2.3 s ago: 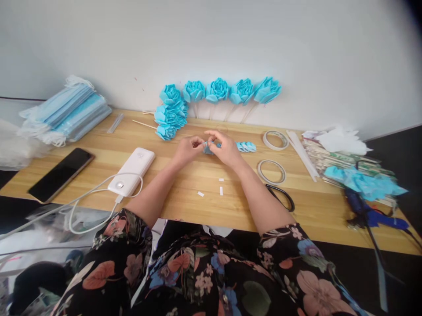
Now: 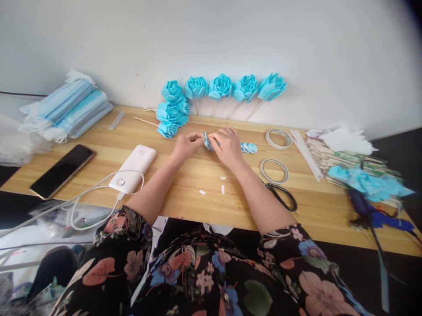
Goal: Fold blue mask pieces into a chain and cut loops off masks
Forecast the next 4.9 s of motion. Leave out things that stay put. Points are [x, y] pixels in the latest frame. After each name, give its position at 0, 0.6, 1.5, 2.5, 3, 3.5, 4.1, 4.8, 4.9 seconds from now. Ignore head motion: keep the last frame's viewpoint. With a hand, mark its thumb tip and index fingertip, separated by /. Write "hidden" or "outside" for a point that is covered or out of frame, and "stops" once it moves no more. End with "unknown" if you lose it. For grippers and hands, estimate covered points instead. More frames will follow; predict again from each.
right hand: [210, 137]/[207, 142] [208, 138]/[207, 142] [210, 138]/[206, 142] [210, 137]/[209, 144] [209, 137]/[209, 144] [209, 138]/[209, 145] [211, 138]/[209, 144] [213, 138]/[209, 122] [212, 139]/[208, 127]

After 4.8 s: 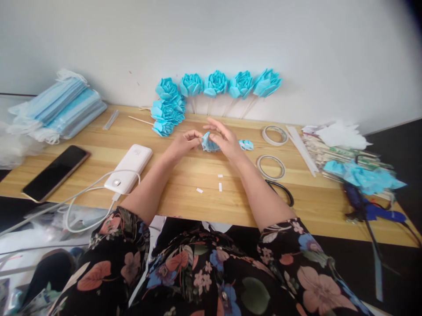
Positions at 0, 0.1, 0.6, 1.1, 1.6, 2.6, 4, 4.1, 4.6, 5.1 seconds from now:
left hand: [204, 141]/[202, 142] [204, 140]/[201, 143] [206, 138]/[202, 140] [202, 137]/[200, 141] [200, 135]/[199, 137] [200, 132]/[198, 136] [199, 137]/[200, 139] stops
right hand: [209, 135]/[205, 120] [208, 137]/[204, 124] [208, 138]/[203, 125] [208, 138]/[202, 124] [207, 136]/[206, 138] [210, 132]/[208, 136] [205, 136]/[203, 139] stops

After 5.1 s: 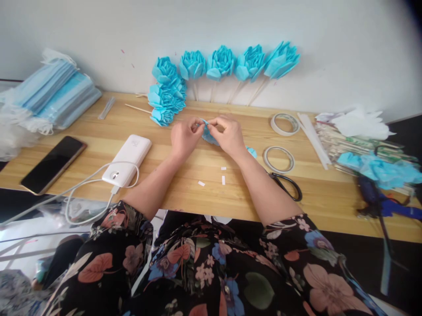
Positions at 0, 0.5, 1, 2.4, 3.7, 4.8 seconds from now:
left hand: [201, 126]/[202, 128] [201, 127]/[201, 129] [212, 137]/[210, 139] [237, 180]/[224, 184] [191, 115]/[192, 120] [195, 124]/[193, 127]
right hand: [208, 125]/[205, 128] [210, 124]/[207, 127] [221, 116]/[218, 119] [220, 117]/[216, 118] [220, 115]/[214, 106] [204, 110]/[202, 116]

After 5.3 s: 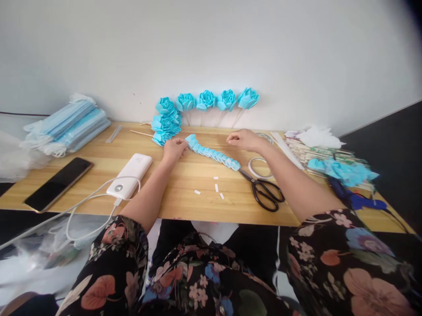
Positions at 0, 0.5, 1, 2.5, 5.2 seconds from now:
chain of folded blue mask petals: [212, 154] [210, 154] [206, 142] [207, 135] [207, 135]
left hand: [186, 144]/[187, 147] [186, 144]/[186, 147] [185, 143]/[184, 150] [204, 165]/[209, 166] [153, 232]/[138, 260]
right hand: [229, 142]/[226, 144] [241, 164]/[239, 165] [233, 138]/[232, 139] [250, 176]/[242, 171] unknown

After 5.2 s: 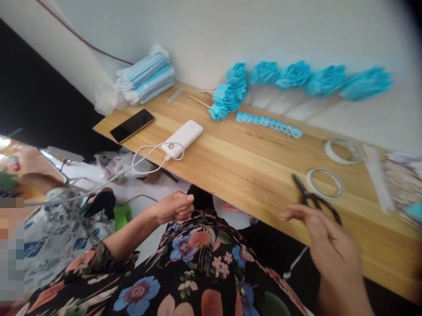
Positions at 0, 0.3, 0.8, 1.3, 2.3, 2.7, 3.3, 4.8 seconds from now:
black scissors: [314, 200] [314, 200] [318, 205] [309, 208] [329, 205] [329, 205] [319, 202] [318, 201]
left hand: [193, 194]/[174, 208] [239, 140]/[223, 156] [257, 153]/[264, 140] [325, 195]/[317, 191] [306, 178]/[307, 182] [299, 178]/[293, 183] [294, 164]/[278, 174] unknown

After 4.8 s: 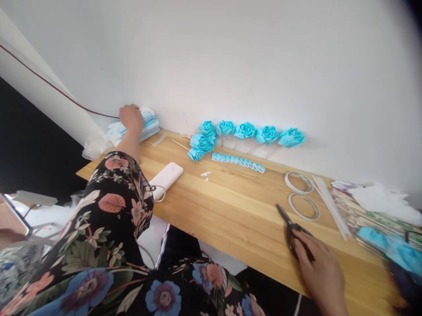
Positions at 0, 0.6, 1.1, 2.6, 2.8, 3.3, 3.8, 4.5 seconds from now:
blue face mask: hidden hidden [136, 120] [254, 144] [275, 191] [267, 193] [251, 192] [246, 182]
right hand: [294, 242]/[291, 234] [295, 240]/[293, 234] [296, 240]/[293, 234] [309, 241]/[302, 234] [308, 231]/[297, 213] [268, 189]/[271, 184] [256, 183]/[254, 178] [256, 184]/[252, 179]

